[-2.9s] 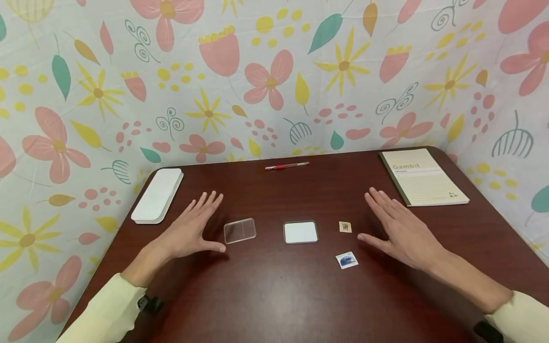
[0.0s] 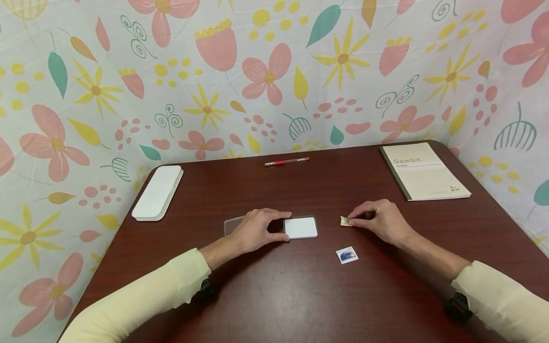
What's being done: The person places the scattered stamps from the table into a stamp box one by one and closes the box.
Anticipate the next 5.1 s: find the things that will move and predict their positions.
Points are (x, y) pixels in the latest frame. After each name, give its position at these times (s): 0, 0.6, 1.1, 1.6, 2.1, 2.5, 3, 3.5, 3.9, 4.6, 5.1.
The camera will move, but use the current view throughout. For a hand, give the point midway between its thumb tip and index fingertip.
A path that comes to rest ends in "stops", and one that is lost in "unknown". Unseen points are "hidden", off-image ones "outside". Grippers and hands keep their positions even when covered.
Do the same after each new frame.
small tan stamp: (346, 221) (345, 219) (346, 218) (340, 212) (324, 214) (314, 222) (310, 224) stops
right hand: (358, 222) (357, 219) (359, 217) (352, 211) (337, 213) (325, 219) (321, 222) (321, 222) (321, 223) (321, 223) (326, 215)

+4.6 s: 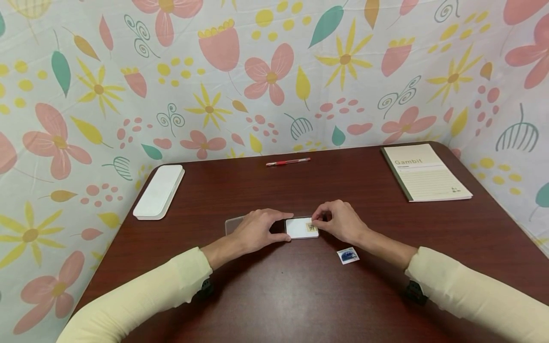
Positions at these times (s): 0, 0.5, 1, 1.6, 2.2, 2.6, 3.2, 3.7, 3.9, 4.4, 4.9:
right hand: (322, 223) (327, 216) (336, 215) (347, 230) (356, 249) (359, 252) (360, 253) (360, 254) (360, 254) (359, 249) (358, 249)

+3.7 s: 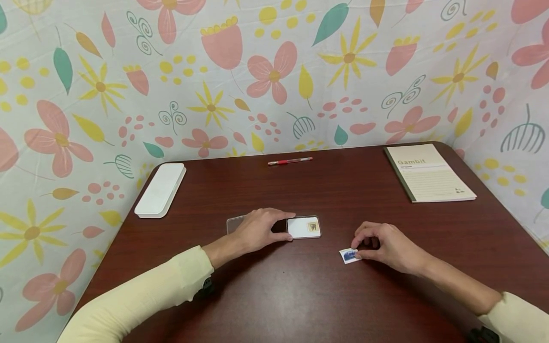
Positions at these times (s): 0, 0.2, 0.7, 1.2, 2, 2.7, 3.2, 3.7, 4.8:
blue and white stamp: (350, 255) (349, 256) (348, 250) (346, 249) (345, 246) (345, 247) (344, 247) (343, 245) (324, 231)
right hand: (363, 254) (363, 255) (361, 250) (360, 249) (359, 246) (358, 245) (357, 245) (356, 244) (334, 228)

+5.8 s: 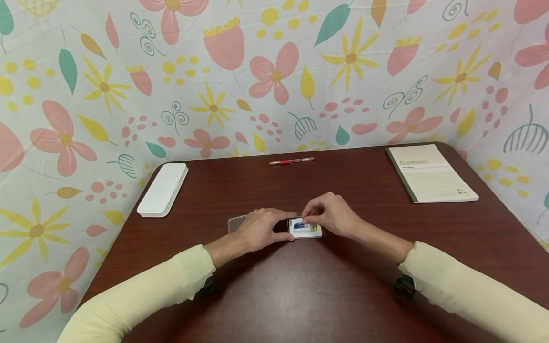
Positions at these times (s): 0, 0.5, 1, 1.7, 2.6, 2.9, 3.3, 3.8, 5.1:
left hand: (305, 227) (305, 227) (305, 227) (305, 227) (305, 227) (303, 227) (278, 220) (251, 220) (244, 225)
right hand: (313, 221) (309, 223) (311, 223) (312, 224) (318, 215) (322, 212) (316, 210) (290, 218) (262, 222)

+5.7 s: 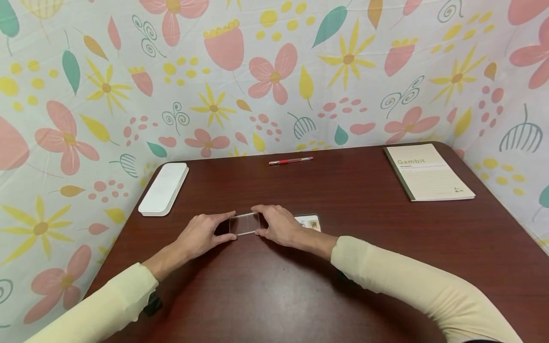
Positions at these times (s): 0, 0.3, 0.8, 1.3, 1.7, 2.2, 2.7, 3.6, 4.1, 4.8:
clear plastic box lid: (244, 224) (246, 226) (254, 221) (284, 215) (300, 215) (307, 220) stops
left hand: (245, 225) (246, 226) (254, 221) (280, 216) (296, 217) (303, 222) (306, 225) stops
right hand: (262, 221) (263, 222) (272, 216) (299, 211) (315, 212) (323, 218) (324, 221) stops

